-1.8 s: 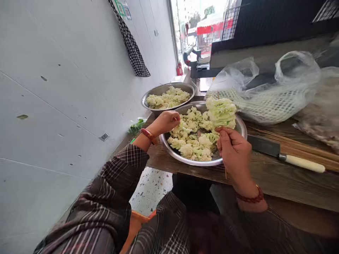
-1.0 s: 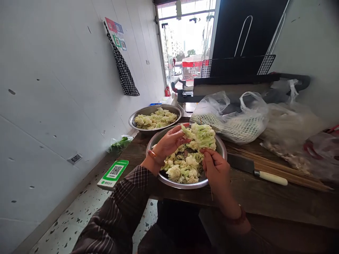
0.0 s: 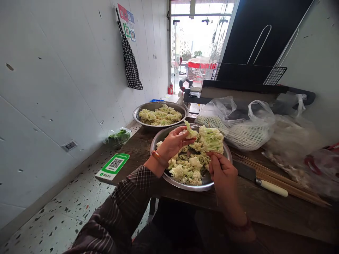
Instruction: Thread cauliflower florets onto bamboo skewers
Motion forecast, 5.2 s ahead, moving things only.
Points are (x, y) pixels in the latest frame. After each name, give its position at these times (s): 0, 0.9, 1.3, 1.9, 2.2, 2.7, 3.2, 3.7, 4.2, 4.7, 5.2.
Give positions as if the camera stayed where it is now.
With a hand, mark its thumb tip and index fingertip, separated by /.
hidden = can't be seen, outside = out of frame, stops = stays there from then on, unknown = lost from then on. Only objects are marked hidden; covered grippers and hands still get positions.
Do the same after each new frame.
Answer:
bamboo skewer loaded with cauliflower: (211, 142) (208, 142) (208, 142) (192, 148) (195, 146) (195, 147) (197, 146) (195, 147) (195, 146) (197, 147) (198, 148)
left hand: (191, 132)/(190, 130) (193, 133)/(192, 133) (191, 135)/(188, 133) (183, 127)/(179, 127) (185, 129)/(183, 129) (185, 128)/(182, 129) (186, 129)/(184, 130) (185, 129)/(182, 129) (185, 129)/(183, 130) (186, 131)/(185, 131) (189, 134)/(188, 135)
right hand: (211, 155)/(206, 156) (209, 155)/(204, 155) (209, 155)/(204, 156) (198, 161)/(193, 161) (200, 159)/(195, 160) (200, 159)/(195, 159) (201, 159)/(196, 159) (200, 159)/(195, 159) (200, 159)/(195, 159) (201, 159)/(196, 160) (203, 160)/(198, 161)

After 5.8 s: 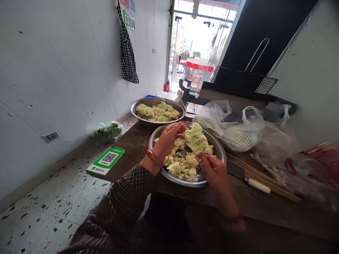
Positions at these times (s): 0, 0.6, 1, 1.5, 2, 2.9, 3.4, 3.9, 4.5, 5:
bamboo skewer loaded with cauliflower: (198, 143) (191, 144) (194, 145) (194, 143) (193, 143) (193, 123) (180, 117) (159, 121) (155, 118) (155, 118)
small cauliflower floret: (196, 128) (189, 126) (193, 128) (193, 126) (192, 126) (184, 117) hidden hidden hidden hidden
left hand: (184, 123)/(188, 129) (185, 126)/(186, 131) (190, 129)/(189, 135) (190, 126)/(192, 130) (190, 129)/(190, 132) (183, 157)/(185, 150) (183, 174)/(182, 165) (184, 176)/(180, 169) (179, 174)/(181, 165) (180, 170)/(183, 161)
right hand: (201, 156)/(195, 157) (196, 158)/(192, 156) (199, 158)/(194, 158) (199, 156)/(194, 156) (197, 156)/(192, 156) (206, 134)/(204, 134) (176, 118)/(174, 119) (168, 121)/(165, 123) (146, 123)/(144, 123) (183, 115)/(180, 114)

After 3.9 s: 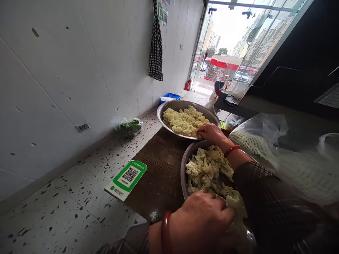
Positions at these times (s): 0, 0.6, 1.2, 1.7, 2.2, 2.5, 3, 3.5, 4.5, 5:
left hand: (243, 251)/(226, 223) (230, 238)/(229, 216) (232, 233)/(231, 209) (235, 200)/(227, 174) (238, 203)/(226, 173) (238, 203)/(227, 172) (228, 201)/(225, 177) (228, 203)/(228, 180) (197, 174)/(198, 165) (259, 169)/(238, 152)
right hand: (199, 133)/(196, 134) (176, 135)/(172, 132) (234, 135)/(224, 130) unknown

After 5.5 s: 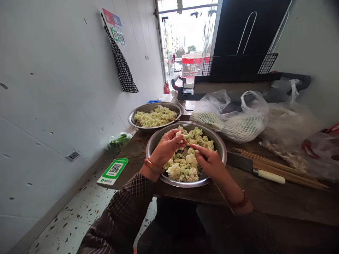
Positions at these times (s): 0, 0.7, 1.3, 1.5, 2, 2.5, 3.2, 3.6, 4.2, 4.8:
thin bamboo skewer: (210, 176) (213, 176) (213, 176) (214, 177) (214, 178) (215, 179) (208, 171) (207, 170) (209, 161) (214, 159)
white cauliflower floret: (181, 136) (183, 135) (185, 136) (186, 137) (186, 139) (192, 144) (186, 146) (182, 144) (197, 144) (204, 139)
left hand: (184, 136)/(182, 134) (187, 138)/(183, 133) (190, 141)/(185, 134) (190, 141)/(186, 135) (192, 144)/(188, 138) (196, 150)/(194, 143) (190, 140)/(189, 142) (187, 136)/(185, 140) (188, 136)/(190, 138) (195, 146)/(195, 147)
right hand: (196, 155)/(189, 146) (199, 154)/(190, 146) (199, 151)/(191, 144) (199, 151)/(192, 145) (199, 151)/(193, 146) (200, 149)/(193, 146) (193, 153)/(190, 150) (192, 153)/(186, 151) (202, 148)/(198, 149) (210, 143)/(205, 145)

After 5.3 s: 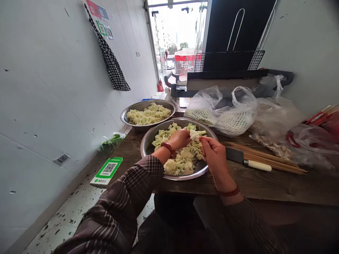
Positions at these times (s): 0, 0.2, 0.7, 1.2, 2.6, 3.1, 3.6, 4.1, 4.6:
thin bamboo skewer: (206, 153) (203, 152) (198, 154) (197, 154) (200, 155) (199, 156) (202, 150) (207, 156) (205, 154)
white cauliflower floret: (196, 135) (190, 139) (185, 143) (185, 143) (188, 142) (187, 141) (192, 136) (197, 132) (196, 133)
long-stemmed cauliflower floret: hidden (180, 128) (182, 127) (181, 126) (191, 135) (187, 131) (198, 129) (203, 127) (200, 127)
left hand: (191, 140)/(189, 140) (183, 125)/(181, 125) (179, 127)/(176, 127) (178, 127)/(176, 128) (188, 134)/(188, 139) (185, 131)/(185, 136) (187, 132)/(190, 133) (186, 156)/(190, 154) (180, 131)/(178, 129)
right hand: (201, 138)/(197, 140) (196, 140)/(192, 143) (189, 146)/(187, 148) (190, 146)/(187, 148) (191, 146)/(189, 149) (192, 147)/(188, 144) (199, 142)/(196, 141) (202, 140)/(199, 139) (200, 141)/(196, 139)

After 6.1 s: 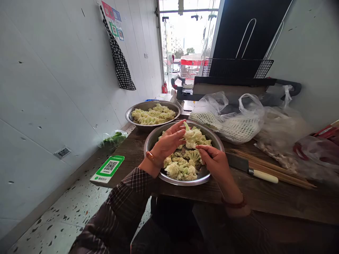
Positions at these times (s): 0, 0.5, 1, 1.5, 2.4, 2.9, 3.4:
green-stemmed cauliflower floret: (188, 132) (182, 129) (185, 134) (184, 133) (178, 129) (179, 130) (182, 132)
left hand: (186, 131)/(188, 122) (187, 133)/(185, 125) (184, 131)/(188, 123) (188, 134)/(188, 131) (180, 129)/(176, 123) (182, 130)/(176, 125) (184, 132)/(178, 130)

